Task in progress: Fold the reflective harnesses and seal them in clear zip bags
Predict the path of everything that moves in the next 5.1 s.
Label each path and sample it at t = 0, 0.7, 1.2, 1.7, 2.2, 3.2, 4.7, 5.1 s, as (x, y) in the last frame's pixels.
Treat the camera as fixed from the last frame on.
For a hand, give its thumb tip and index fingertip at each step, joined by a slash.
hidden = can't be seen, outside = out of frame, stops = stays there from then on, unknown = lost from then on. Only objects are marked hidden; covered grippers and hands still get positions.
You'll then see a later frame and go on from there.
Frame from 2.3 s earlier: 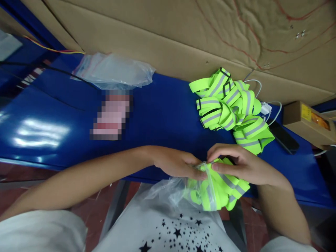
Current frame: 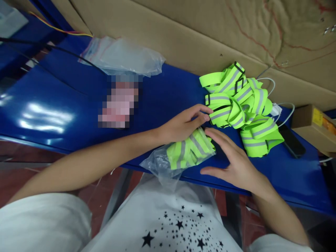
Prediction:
neon yellow reflective harness: (190, 150) (187, 156) (185, 153) (175, 164) (199, 161) (202, 142) (202, 154) (202, 154)
clear zip bag: (177, 156) (180, 160) (180, 154) (175, 163) (198, 155) (205, 135) (205, 146) (204, 147)
left hand: (212, 116)/(213, 113) (217, 120)/(215, 123) (213, 132)/(215, 124) (212, 138)/(217, 133) (214, 139)/(208, 118) (217, 127)/(213, 117) (217, 113)/(222, 122) (214, 114)/(219, 123)
right hand: (203, 170)/(206, 132) (202, 159)/(203, 140) (213, 156)/(212, 127) (218, 178)/(203, 138) (225, 138)/(225, 123) (236, 133)/(240, 125) (229, 137)/(231, 140) (226, 138)/(227, 140)

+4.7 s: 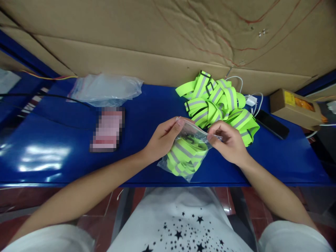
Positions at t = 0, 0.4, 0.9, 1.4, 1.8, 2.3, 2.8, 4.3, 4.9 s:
neon yellow reflective harness: (185, 157) (186, 157) (185, 158) (187, 164) (186, 167) (186, 170) (187, 169) (183, 130) (149, 98)
clear zip bag: (186, 149) (187, 150) (186, 150) (186, 159) (185, 161) (186, 164) (185, 166) (189, 126) (152, 97)
left hand: (186, 119)/(196, 125) (185, 120)/(195, 126) (183, 120)/(194, 125) (188, 128)/(198, 132) (191, 132)/(198, 133) (195, 139)/(200, 133) (196, 140)/(194, 140) (177, 140)/(181, 113) (140, 108)/(142, 98)
right hand: (207, 136)/(210, 138) (205, 137)/(207, 139) (204, 139)/(205, 138) (202, 140)/(205, 142) (203, 143)/(206, 145) (201, 143)/(207, 146) (199, 143)/(201, 144) (220, 127)/(215, 121) (148, 120)/(153, 101)

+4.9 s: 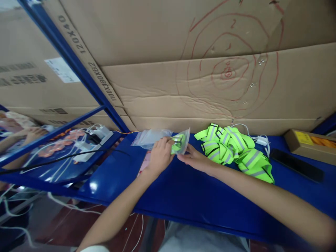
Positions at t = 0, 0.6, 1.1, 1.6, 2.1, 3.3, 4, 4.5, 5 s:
neon yellow reflective harness: (178, 143) (187, 131) (182, 140) (183, 135) (177, 135) stops
clear zip bag: (180, 143) (188, 129) (179, 142) (180, 137) (175, 135) stops
neon yellow reflective harness: (217, 152) (217, 152) (217, 152) (217, 152) (217, 152) (199, 164) (204, 170) (179, 180) (188, 204)
left hand: (171, 149)/(173, 142) (182, 153)/(185, 142) (156, 140)/(153, 143) unknown
right hand: (177, 157)/(179, 145) (188, 133)/(191, 129) (183, 148)/(181, 142) (179, 146)/(177, 139) (172, 147)/(170, 138) (207, 188)/(196, 178) (217, 172)/(212, 160) (213, 202)/(204, 191) (215, 183)/(210, 166)

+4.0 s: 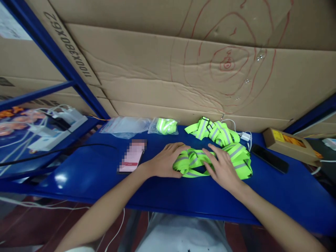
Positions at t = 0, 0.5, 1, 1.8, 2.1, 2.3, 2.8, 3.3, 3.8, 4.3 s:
neon yellow reflective harness: (192, 162) (167, 173) (175, 196) (182, 191) (182, 195) (180, 197) (177, 200) (173, 206) (173, 204) (172, 207)
left hand: (180, 174)/(190, 148) (166, 135)/(178, 133) unknown
right hand: (205, 164)/(201, 153) (200, 193)/(192, 183) (203, 175)/(199, 159) (208, 163)/(204, 154) (208, 161)/(205, 149) (209, 159)/(211, 146) (209, 166)/(198, 159) (198, 174)/(194, 157) (203, 170)/(194, 166) (196, 175)/(194, 157)

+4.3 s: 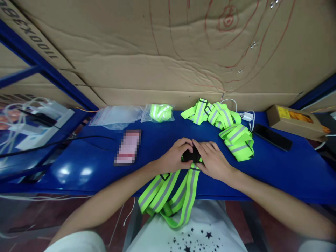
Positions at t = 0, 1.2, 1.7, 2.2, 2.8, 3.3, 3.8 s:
neon yellow reflective harness: (173, 191) (178, 192) (191, 119) (204, 142) (200, 146) stops
left hand: (191, 161)/(193, 153) (68, 72)/(85, 67) (21, 80)/(55, 67) (125, 104)/(135, 102) (181, 145)/(194, 135) (179, 143)/(191, 134) (178, 144)/(191, 131)
right hand: (195, 160)/(192, 143) (319, 111)/(327, 108) unknown

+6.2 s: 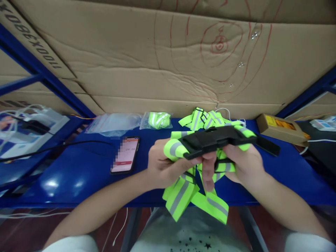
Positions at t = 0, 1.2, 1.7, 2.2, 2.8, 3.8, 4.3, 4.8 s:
neon yellow reflective harness: (202, 172) (193, 177) (196, 177) (184, 181) (189, 182) (192, 175) (200, 171) (215, 151)
right hand: (226, 143)/(204, 153) (195, 148)/(193, 140) (201, 151)/(195, 140) (203, 163)/(189, 158) (190, 169)/(184, 146) (200, 154)/(201, 144) (214, 143)/(213, 140) (245, 118)/(241, 115)

